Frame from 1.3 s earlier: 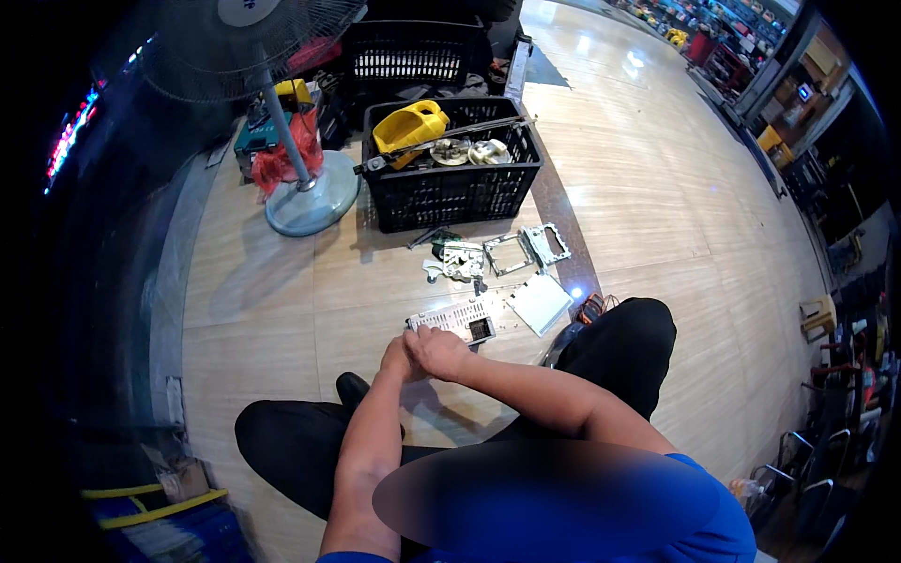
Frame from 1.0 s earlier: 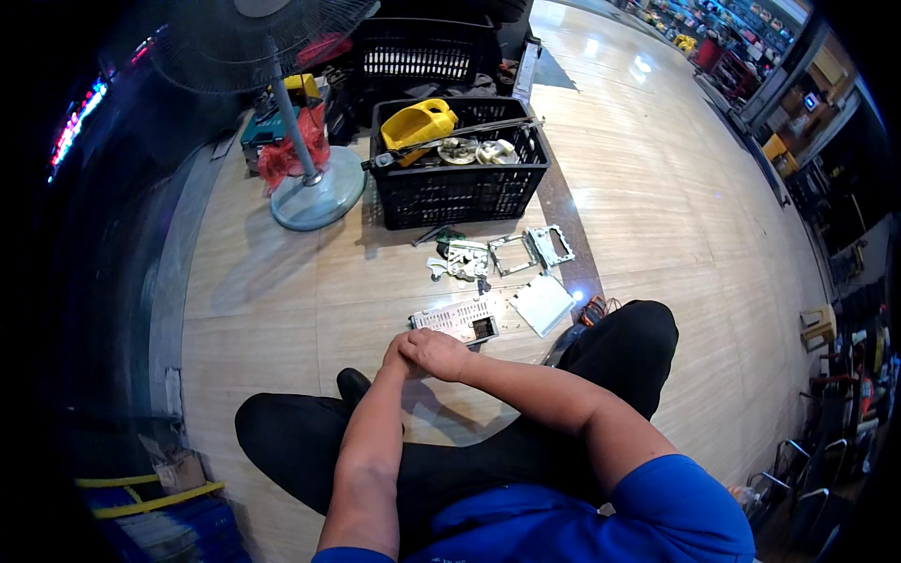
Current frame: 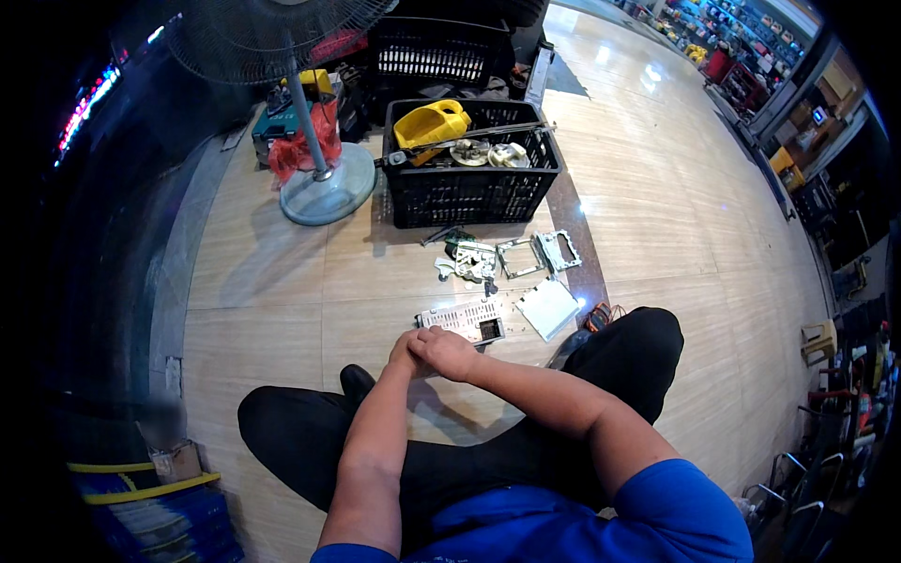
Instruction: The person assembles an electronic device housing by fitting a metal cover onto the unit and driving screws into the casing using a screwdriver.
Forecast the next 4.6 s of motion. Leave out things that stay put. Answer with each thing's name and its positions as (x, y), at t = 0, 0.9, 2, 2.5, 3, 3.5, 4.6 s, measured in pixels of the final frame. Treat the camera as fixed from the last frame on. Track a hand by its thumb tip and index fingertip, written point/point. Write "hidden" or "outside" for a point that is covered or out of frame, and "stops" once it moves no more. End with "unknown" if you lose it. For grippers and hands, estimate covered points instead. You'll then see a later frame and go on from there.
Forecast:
left hand: (439, 352)/(436, 339) (432, 338)/(437, 335) (422, 296)/(425, 297) (404, 319)/(404, 321) (423, 329)/(424, 331) (428, 325)/(429, 328) (462, 289)/(473, 290)
right hand: (425, 351)/(416, 339) (438, 342)/(421, 335) (444, 289)/(437, 286) (466, 300)/(465, 299) (452, 308)/(466, 303) (458, 305)/(465, 301) (471, 294)/(471, 292)

